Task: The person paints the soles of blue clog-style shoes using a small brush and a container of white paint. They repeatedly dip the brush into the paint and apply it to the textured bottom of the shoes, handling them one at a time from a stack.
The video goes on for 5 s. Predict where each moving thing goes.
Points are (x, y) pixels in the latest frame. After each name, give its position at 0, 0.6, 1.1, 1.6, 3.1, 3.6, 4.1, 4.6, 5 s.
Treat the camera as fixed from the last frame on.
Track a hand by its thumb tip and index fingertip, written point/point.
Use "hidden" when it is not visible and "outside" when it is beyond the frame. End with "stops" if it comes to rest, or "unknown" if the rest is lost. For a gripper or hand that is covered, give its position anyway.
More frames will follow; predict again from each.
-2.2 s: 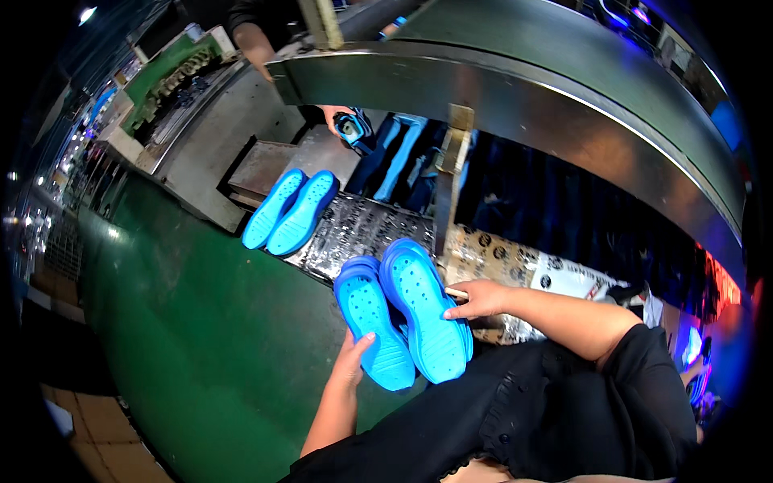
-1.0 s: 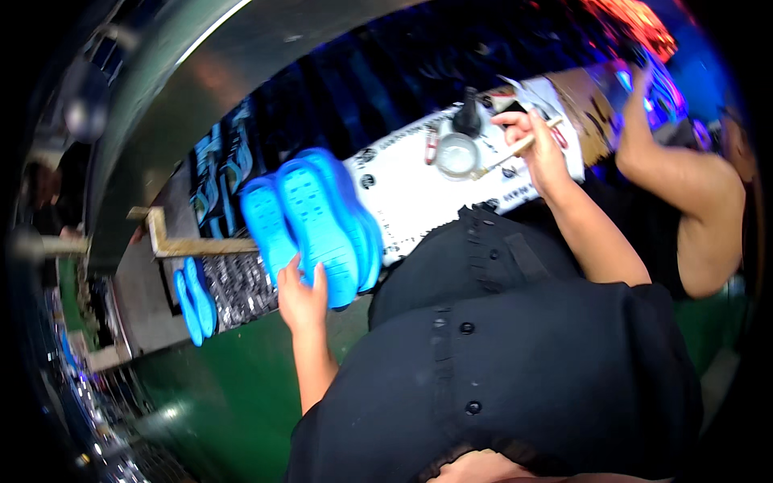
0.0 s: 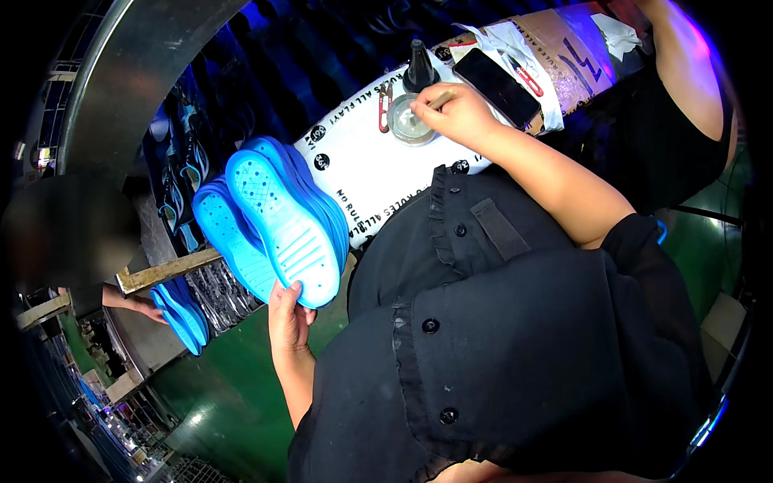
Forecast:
small wooden-handled brush: (435, 104) (463, 93) (448, 141) (430, 153) (421, 186) (425, 179) (441, 170) (540, 113) (555, 120)
blue shoe sole: (281, 226) (271, 204) (217, 162) (214, 151) (224, 156) (226, 162) (231, 169) (255, 156) (360, 202)
left hand: (294, 281)/(297, 266) (326, 251)/(316, 232) (327, 193)/(301, 182) (330, 188)/(303, 173) (341, 190)/(310, 180) (343, 191)/(313, 182) (342, 194)/(315, 180) (344, 225)/(298, 184) (343, 221)/(358, 209)
right hand: (415, 106)/(421, 109) (444, 86)/(440, 95) (416, 138)/(410, 144) (395, 162)/(401, 159) (385, 192)/(398, 187) (388, 184)/(400, 179) (398, 175)/(409, 169) (542, 84)/(511, 99) (562, 91)/(532, 108)

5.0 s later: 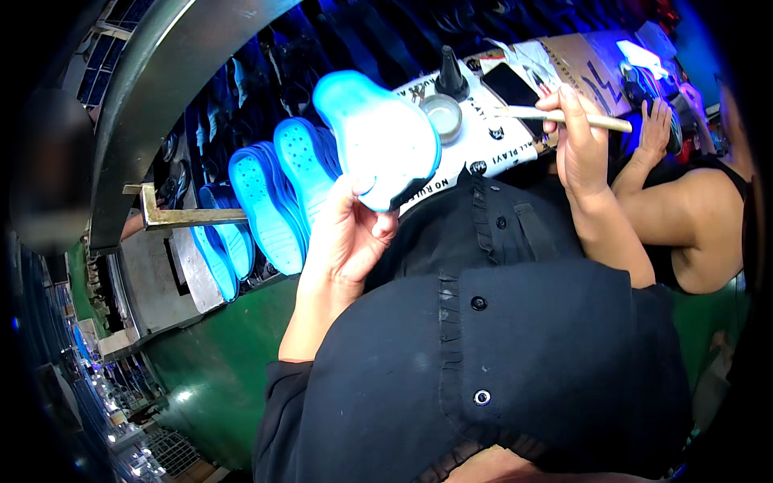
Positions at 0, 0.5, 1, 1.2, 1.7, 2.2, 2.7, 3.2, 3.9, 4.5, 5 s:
small wooden-handled brush: (559, 116) (589, 127) (600, 142) (599, 141) (529, 112) (513, 116) (475, 123) (475, 140) (466, 155) (473, 149) (532, 130)
blue shoe sole: (377, 139) (430, 104) hidden hidden hidden hidden hidden hidden hidden hidden hidden
blue shoe sole: (266, 211) (266, 211) (266, 211) (266, 211) (266, 211) (244, 224) (273, 122) (277, 93) (278, 94) (284, 96) (251, 108)
left hand: (363, 178)/(378, 174) (374, 179)/(393, 162) unknown
right hand: (565, 90)/(540, 106) (571, 103)/(552, 115) (603, 124)/(587, 135) (598, 123)/(584, 132) (523, 92)/(512, 109) (509, 93)/(500, 114) (457, 102)/(450, 126) (444, 131)/(450, 141) (436, 152)/(450, 153) (441, 141)/(454, 150) (509, 106)/(502, 126)

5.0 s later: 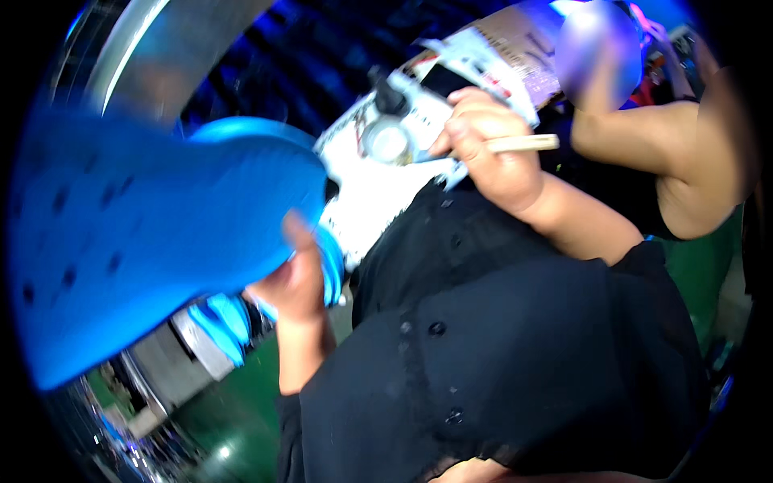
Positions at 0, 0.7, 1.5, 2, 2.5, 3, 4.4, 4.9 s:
small wooden-handled brush: (481, 147) (563, 122) (480, 115) (409, 132) (419, 127) (429, 124) (411, 186) (413, 186)
blue shoe sole: hidden hidden (285, 241) (285, 244) (277, 240) (222, 197) (203, 184) (205, 192)
right hand: (448, 130)/(447, 150) (554, 100)/(546, 118) (465, 96)/(464, 120) (391, 136)/(399, 135) (397, 125)/(408, 131) (414, 100)/(404, 125) (373, 195)/(387, 189) (366, 192)/(387, 190)

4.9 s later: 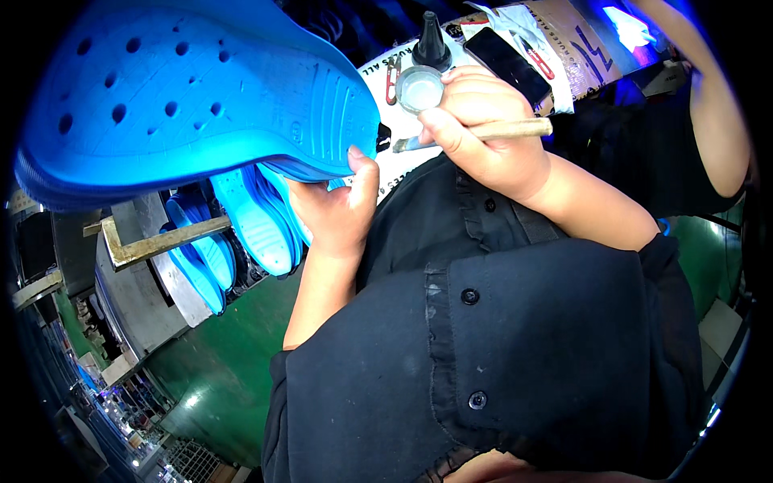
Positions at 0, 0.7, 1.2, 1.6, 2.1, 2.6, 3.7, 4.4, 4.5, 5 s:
small wooden-handled brush: (472, 134) (516, 119) (597, 107) (592, 109) (536, 94) (505, 90) (500, 122) (488, 131) stops
blue shoe sole: (217, 103) (166, 145) hidden hidden hidden hidden hidden hidden hidden hidden
blue shoe sole: (254, 222) (254, 222) (252, 213) (252, 209) (252, 205) (238, 207) (262, 76) (264, 68) (265, 67) (262, 73)
left hand: (359, 154)/(307, 135) (337, 154)/(285, 137) (605, 17)/outside unknown
right hand: (420, 129)/(439, 134) (477, 106)/(486, 113) (580, 80)/(568, 96) (588, 88)/(576, 103) (527, 72)/(516, 92) (498, 65)/(488, 88) (461, 115)/(472, 124) (453, 127)/(465, 128) (452, 126)/(465, 128) (448, 122)/(459, 126)

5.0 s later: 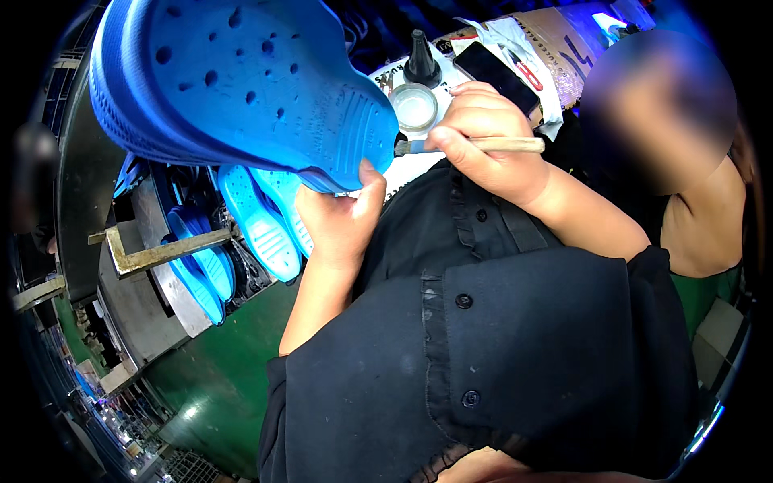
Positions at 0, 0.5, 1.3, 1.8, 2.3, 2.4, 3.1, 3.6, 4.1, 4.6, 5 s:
small wooden-handled brush: (469, 145) (535, 129) (583, 127) (520, 112) (499, 115) (513, 113) (441, 99) (479, 75) (442, 152) stops
blue shoe sole: (260, 97) (209, 83) hidden hidden hidden hidden hidden hidden hidden hidden hidden
blue shoe sole: (284, 203) (284, 203) (285, 201) (286, 201) (292, 202) (292, 198) (282, 195) (249, 141) (228, 99) (233, 97) (228, 105)
left hand: (364, 166)/(356, 155) (323, 161)/(303, 139) unknown
right hand: (433, 141)/(444, 144) (504, 108)/(504, 122) (579, 107)/(568, 122) (510, 94)/(498, 113) (489, 97)/(479, 117) (497, 96)/(489, 115) (424, 97)/(431, 102) (471, 46)/(454, 73) (404, 152)/(419, 153) (405, 147)/(423, 149) (406, 157)/(421, 153)

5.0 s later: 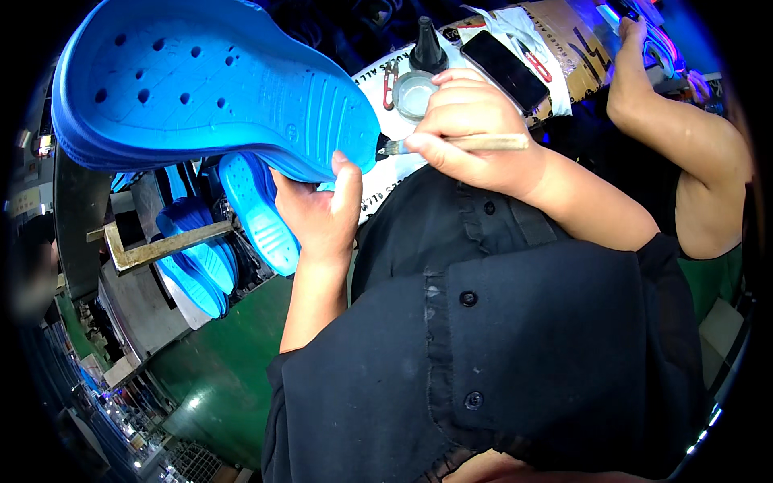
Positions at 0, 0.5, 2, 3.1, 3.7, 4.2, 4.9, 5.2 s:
small wooden-handled brush: (454, 144) (459, 140) (575, 112) (523, 87) (508, 95) (495, 126) (482, 135) (483, 130)
blue shoe sole: (227, 94) (228, 93) outside hidden hidden hidden hidden hidden
blue shoe sole: (258, 214) (258, 214) hidden (264, 211) (269, 194) (273, 114) (279, 83) (272, 87)
left hand: (340, 155)/(299, 133) (346, 153)/(299, 129) (443, 158)/(405, 37) (270, 247)/(248, 236) (272, 224)/(277, 210) (348, 171)/(304, 149) (366, 164)/(324, 136) (364, 166)/(325, 140)
right hand: (414, 146)/(429, 142) (412, 141)/(428, 141) (566, 92)/(554, 111) (519, 62)/(505, 87) (500, 65)/(488, 92) (461, 108)/(458, 130) (442, 132)/(451, 140) (443, 127)/(450, 131)

